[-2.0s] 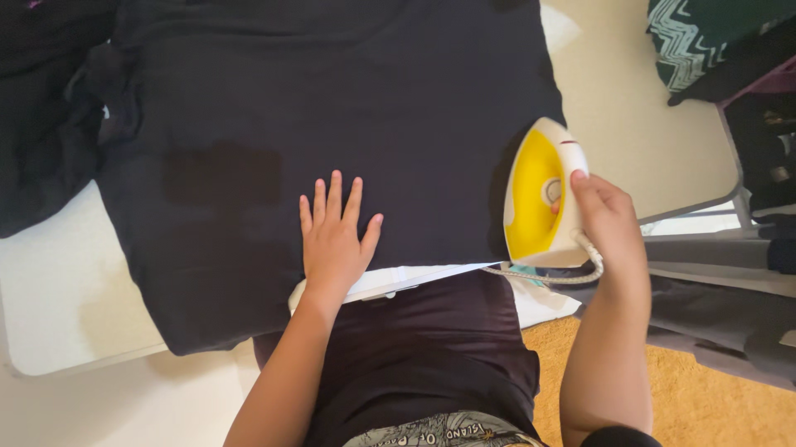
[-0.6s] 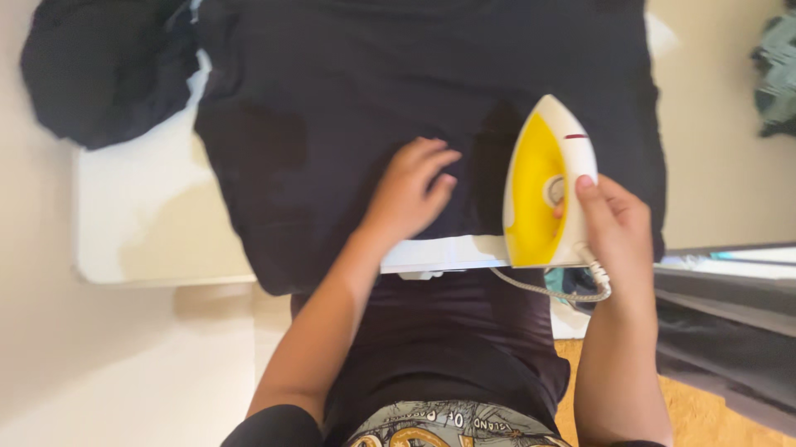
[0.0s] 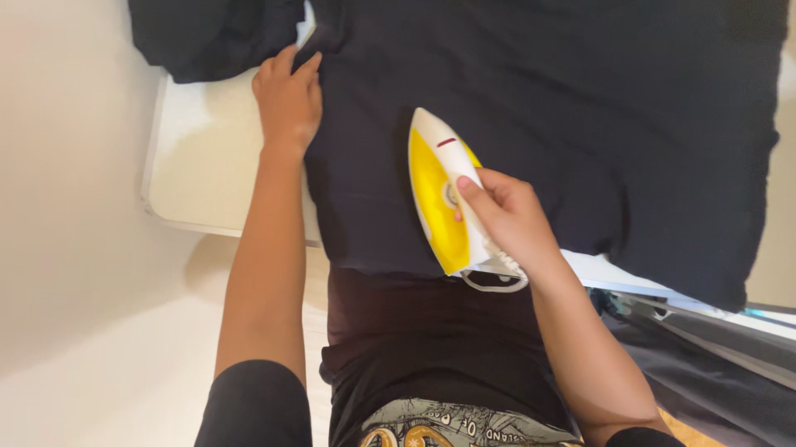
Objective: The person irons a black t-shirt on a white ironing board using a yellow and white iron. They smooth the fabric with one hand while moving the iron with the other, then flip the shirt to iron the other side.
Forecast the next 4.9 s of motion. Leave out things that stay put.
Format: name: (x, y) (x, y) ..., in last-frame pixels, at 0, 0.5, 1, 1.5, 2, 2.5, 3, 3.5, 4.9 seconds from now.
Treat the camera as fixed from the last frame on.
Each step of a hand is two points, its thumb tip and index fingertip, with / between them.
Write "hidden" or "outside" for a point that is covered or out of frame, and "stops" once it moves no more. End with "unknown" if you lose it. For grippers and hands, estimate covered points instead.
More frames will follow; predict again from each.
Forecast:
yellow and white iron: (450, 196) (440, 164) (479, 165) (445, 185) (401, 202) (392, 214) (377, 200) (365, 213) (352, 228)
left hand: (315, 77)/(317, 57) (345, 96)/(343, 64) (417, 143)/(418, 106) (368, 108)/(374, 87) (326, 92)/(339, 72) (302, 131)/(305, 107) (309, 187)/(294, 167) (296, 218)/(289, 206) (303, 253)/(273, 233)
right hand: (462, 179)/(447, 190) (452, 133)/(443, 148) (497, 145)/(484, 162) (459, 179)/(450, 193) (402, 189)/(400, 196) (385, 210)/(394, 211) (372, 192)/(368, 141) (352, 204)/(346, 164) (346, 232)/(321, 193)

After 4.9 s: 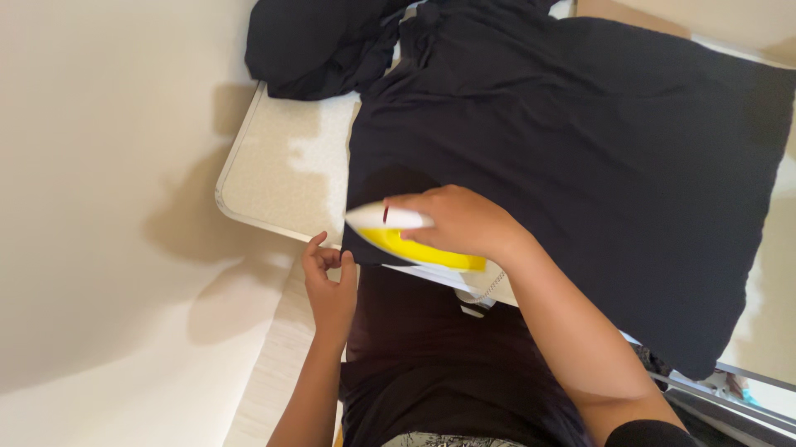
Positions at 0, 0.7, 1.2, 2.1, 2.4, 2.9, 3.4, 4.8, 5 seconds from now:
yellow and white iron: (410, 236) (427, 210) (439, 207) (461, 212) (457, 204) (504, 205) (530, 226) (640, 243) (641, 249)
left hand: (350, 256)/(326, 234) (358, 261)/(357, 239) (375, 281)/(367, 254) (430, 253)/(421, 225) (416, 255)/(400, 221) (422, 246)/(396, 207) (469, 225)/(450, 188) (498, 228)/(482, 191) (501, 210)/(488, 179)
right hand: (406, 238)/(387, 201) (418, 193)/(422, 154) (435, 195)/(433, 155) (452, 194)/(449, 159) (449, 179)/(458, 144) (497, 181)/(504, 146) (536, 205)/(531, 169) (674, 217)/(681, 200) (659, 226)/(654, 199)

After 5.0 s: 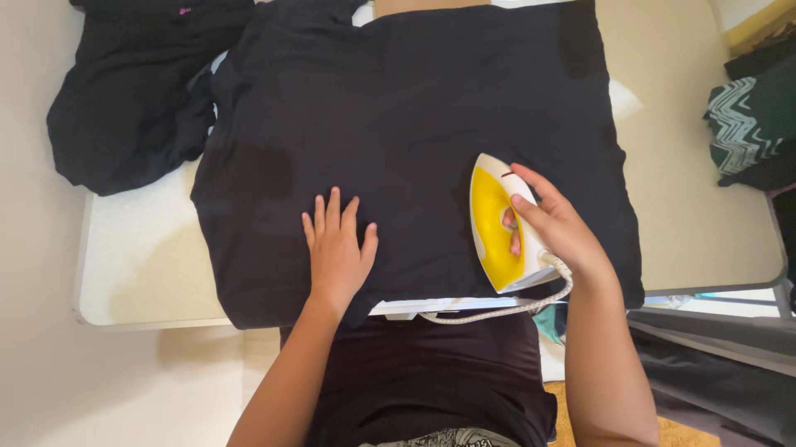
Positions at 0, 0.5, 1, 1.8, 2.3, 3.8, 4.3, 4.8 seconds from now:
yellow and white iron: (509, 223) (530, 237) (545, 233) (586, 239) (582, 239) (445, 232) (436, 235) (433, 233)
left hand: (373, 228)/(353, 200) (380, 223)/(357, 191) (379, 222)/(356, 190) (380, 223)/(358, 191) (382, 223)/(359, 191) (375, 231)/(355, 202) (283, 204)/(241, 184) (283, 139)/(263, 114)
right hand: (513, 198)/(508, 168) (538, 216)/(534, 183) (560, 212)/(559, 179) (613, 211)/(621, 187) (605, 214)/(612, 187) (444, 207)/(445, 176) (434, 213)/(429, 177) (433, 208)/(432, 175)

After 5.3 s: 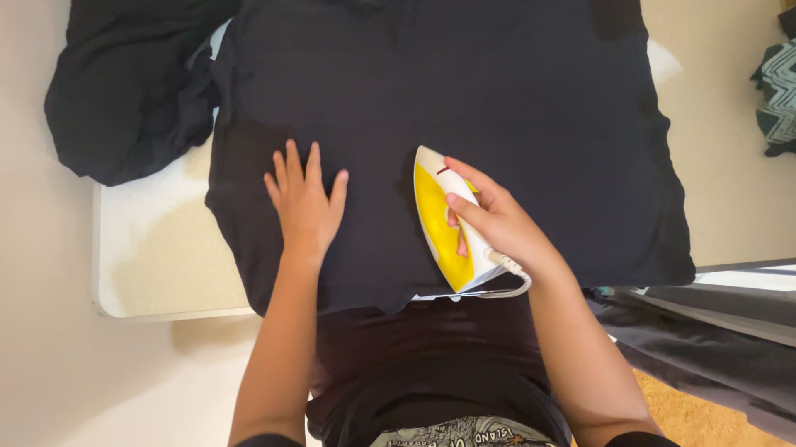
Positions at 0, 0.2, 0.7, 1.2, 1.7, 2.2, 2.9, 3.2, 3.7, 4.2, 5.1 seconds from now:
yellow and white iron: (451, 221) (453, 210) (417, 217) (392, 230) (380, 227) (383, 225) (361, 234) (295, 243) (267, 255) (252, 262) (246, 259)
left hand: (343, 175)/(312, 146) (309, 193)/(273, 172) (284, 201)/(247, 182) (285, 202)/(248, 182) (286, 204)/(251, 184) (378, 243)/(360, 209) (367, 251)/(346, 213) (292, 258)/(274, 223) (260, 272)/(242, 240) (242, 280)/(218, 254) (241, 272)/(213, 249)
right hand: (451, 200)/(444, 164) (453, 186)/(461, 151) (412, 192)/(412, 157) (382, 201)/(381, 164) (368, 193)/(377, 159) (434, 216)/(443, 182) stops

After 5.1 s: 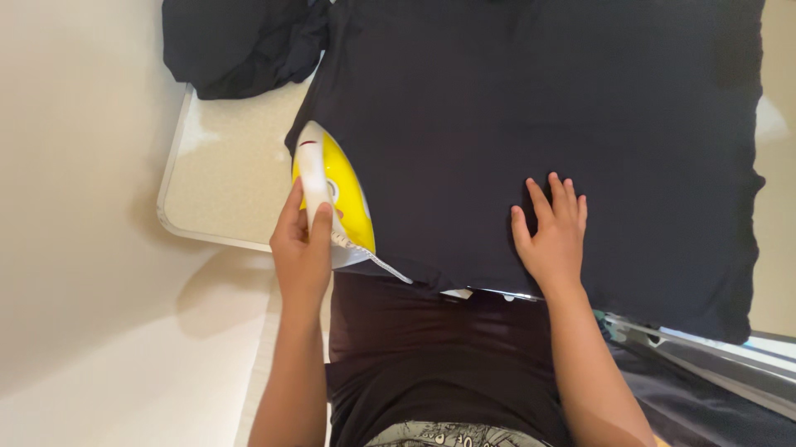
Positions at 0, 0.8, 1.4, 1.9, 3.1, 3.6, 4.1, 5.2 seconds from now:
yellow and white iron: (331, 196) (336, 194) (345, 195) (360, 203) (330, 200) (375, 194) (367, 167) (319, 171)
black t-shirt with gray print: (535, 139) (535, 139) (535, 139) (535, 139) (535, 139) (535, 139) (581, 162) (596, 165)
left hand: (325, 206)/(302, 178) (329, 202)/(311, 173) (336, 203)/(318, 175) (350, 213)/(338, 177) (324, 183)/(291, 159) (387, 229)/(355, 161) (376, 219)/(346, 155) (346, 212)/(300, 188)
right hand: (516, 210)/(531, 181) (516, 211)/(531, 183) (518, 212)/(533, 184) (520, 211)/(534, 182) (516, 211)/(530, 182) (478, 219)/(494, 182) (572, 210)/(596, 178) (494, 257)/(509, 215)

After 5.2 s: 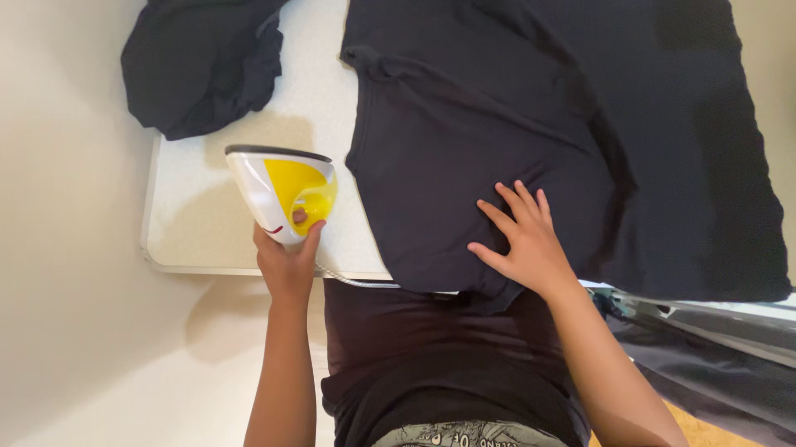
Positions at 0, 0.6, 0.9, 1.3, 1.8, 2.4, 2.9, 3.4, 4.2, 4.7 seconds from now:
black t-shirt with gray print: (553, 143) (547, 137) (547, 137) (529, 138) (527, 135) (525, 123) (531, 209) (521, 184) (515, 220) (508, 193)
left hand: (320, 225)/(271, 209) (323, 254)/(254, 248) (434, 305)/(427, 253) (425, 248)/(432, 239) (453, 189)/(459, 163) (454, 175)/(447, 179) (449, 255)/(453, 211) (449, 158)/(410, 112) (362, 148)/(361, 139) (336, 25)/(336, 42)
right hand: (471, 249)/(480, 204) (481, 222)/(488, 192) (555, 238)/(569, 210) (550, 279)/(576, 230) (570, 236)/(567, 233) (581, 213)/(588, 198) (661, 238)/(653, 203) (625, 185)/(663, 155) (666, 209)/(671, 189) (707, 133)/(710, 127)

